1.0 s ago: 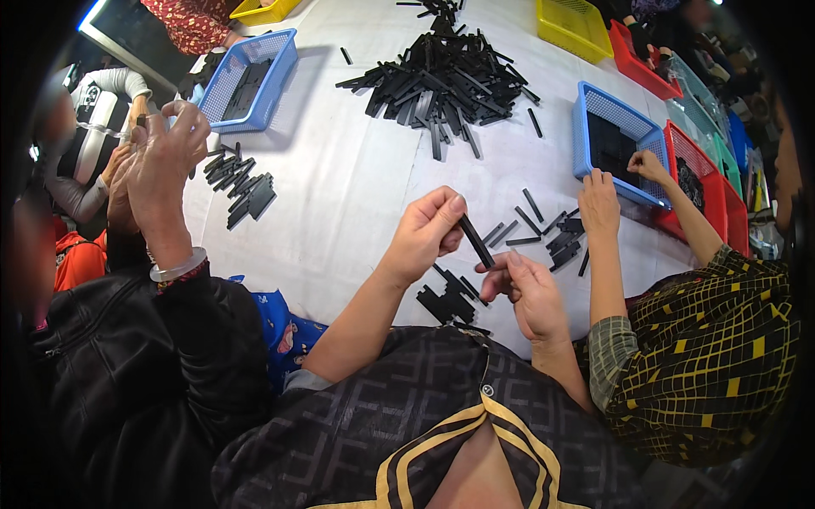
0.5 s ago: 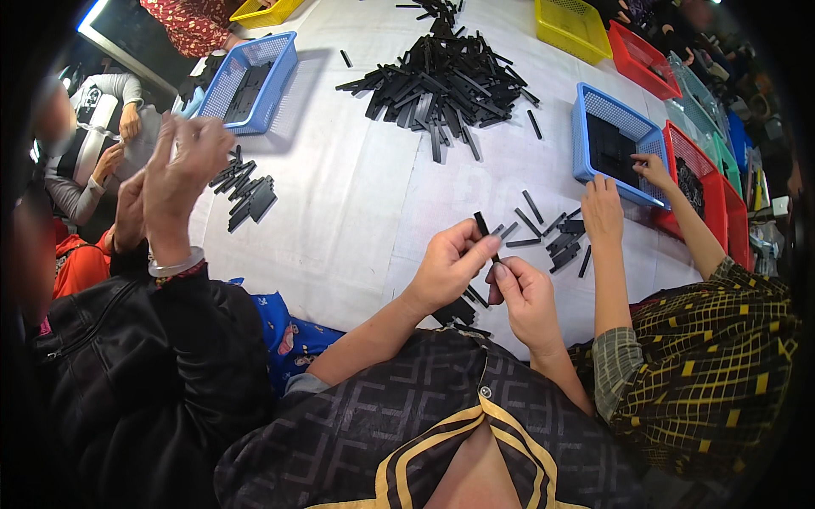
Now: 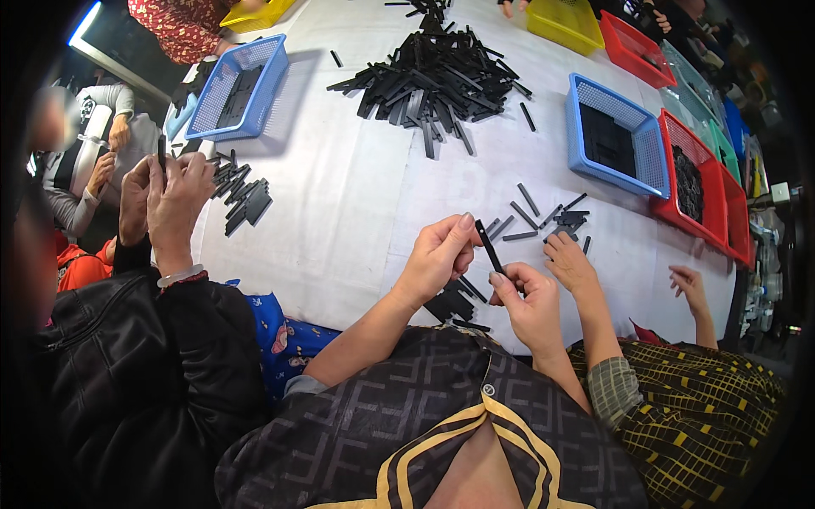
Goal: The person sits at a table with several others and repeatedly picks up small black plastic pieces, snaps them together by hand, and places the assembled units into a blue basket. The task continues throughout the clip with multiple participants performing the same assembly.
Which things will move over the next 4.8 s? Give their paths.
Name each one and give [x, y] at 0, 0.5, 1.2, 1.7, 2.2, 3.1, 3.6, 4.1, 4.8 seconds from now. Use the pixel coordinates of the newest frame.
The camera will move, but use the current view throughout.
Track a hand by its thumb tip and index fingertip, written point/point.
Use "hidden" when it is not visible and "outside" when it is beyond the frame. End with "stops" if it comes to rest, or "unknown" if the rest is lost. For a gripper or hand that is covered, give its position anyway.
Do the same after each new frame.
black plastic strip: [490, 249] [480, 251] [482, 247] [587, 251] [580, 242] [579, 249] stops
black plastic strip: [428, 140] [428, 140] [428, 140] [428, 140] [440, 151] [537, 256] [526, 269] [519, 255] [508, 266]
left hand: [466, 214]/[476, 244] [472, 215]/[480, 256] [491, 230]/[491, 253] [431, 156]/[416, 157] [451, 156]/[441, 162] [525, 224]/[521, 229] [493, 190]/[502, 228] [515, 215]/[504, 240] [499, 214]/[495, 229]
right hand: [495, 278]/[496, 285] [489, 275]/[486, 285] [488, 274]/[486, 284] [584, 260]/[574, 269] [556, 246]/[563, 240] [542, 244]/[531, 276] [534, 251]/[526, 286] [512, 241]/[500, 267] [515, 259]/[508, 287]

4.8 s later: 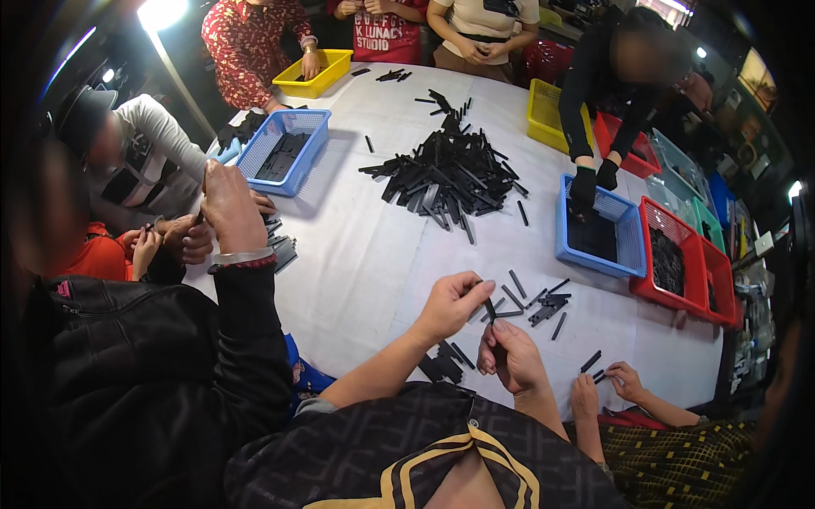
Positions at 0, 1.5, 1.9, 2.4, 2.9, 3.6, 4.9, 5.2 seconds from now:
black plastic strip: [492, 317] [488, 312] [487, 313] [575, 337] [563, 328] stops
black plastic strip: [484, 302] [484, 302] [484, 302] [484, 302] [484, 302] [501, 298] [527, 326] [538, 340]
left hand: [489, 286]/[486, 298] [477, 287]/[475, 309] [487, 295]/[480, 317] [407, 294]/[402, 298] [405, 302]/[400, 301] [487, 325]/[488, 298] [500, 331]/[492, 329] [502, 301]/[493, 306]
right hand: [499, 321]/[492, 342] [498, 321]/[494, 335] [495, 321]/[481, 337] [568, 341]/[566, 344] [552, 339]/[570, 335] [529, 347]/[561, 340] [489, 340]/[478, 346] [500, 348]/[493, 359]

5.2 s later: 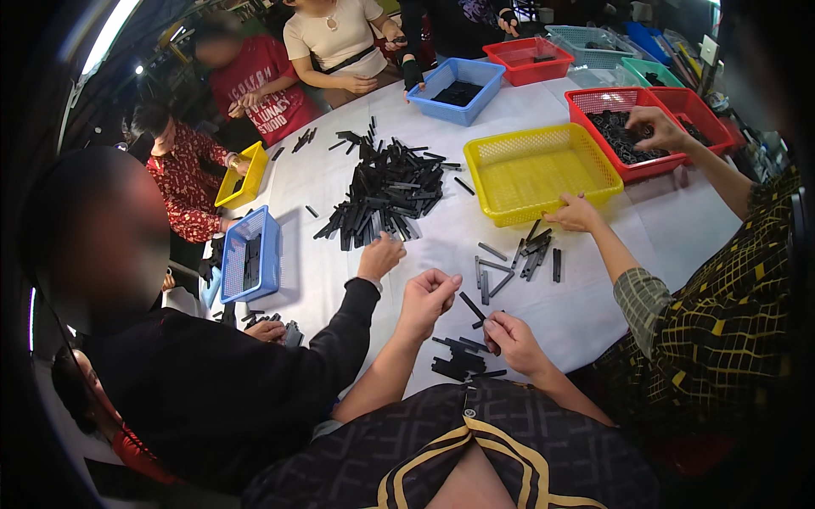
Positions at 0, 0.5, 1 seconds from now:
black plastic strip: [474, 308] [472, 314] [461, 322]
left hand: [461, 282]/[457, 291] [449, 277]/[448, 286] [439, 280]/[441, 284]

